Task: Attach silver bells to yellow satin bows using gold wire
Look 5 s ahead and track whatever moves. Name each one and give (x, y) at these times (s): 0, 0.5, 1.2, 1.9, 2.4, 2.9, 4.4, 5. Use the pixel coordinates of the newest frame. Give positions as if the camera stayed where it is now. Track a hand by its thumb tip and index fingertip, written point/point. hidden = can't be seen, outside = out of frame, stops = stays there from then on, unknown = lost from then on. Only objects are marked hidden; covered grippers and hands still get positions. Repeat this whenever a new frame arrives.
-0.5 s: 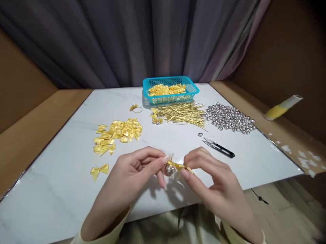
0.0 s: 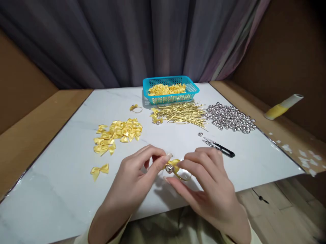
yellow satin bow with silver bell and gold wire loop: (173, 167) (172, 170) (176, 172) (173, 169) (179, 163) (172, 168) (169, 168) (172, 169)
left hand: (167, 156)/(166, 165) (170, 160)/(171, 162) (172, 167)/(167, 164) (173, 162)/(170, 160) (176, 167)/(181, 158) (170, 156)/(172, 167) (167, 158)/(157, 181) (170, 162)/(162, 188)
right hand: (173, 178)/(176, 171) (182, 166)/(174, 168) (183, 165)/(180, 169) (183, 178)/(190, 159) (188, 176)/(186, 168) (183, 173)/(183, 164) (182, 174)/(172, 171) (181, 172)/(173, 170)

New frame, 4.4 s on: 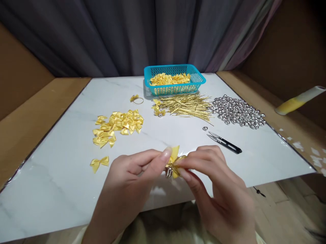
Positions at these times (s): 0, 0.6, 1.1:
left hand: (170, 153)/(158, 178) (173, 159)/(163, 187) (177, 170)/(186, 176)
right hand: (186, 171)/(176, 169) (185, 170)/(177, 168) (184, 166)/(183, 169)

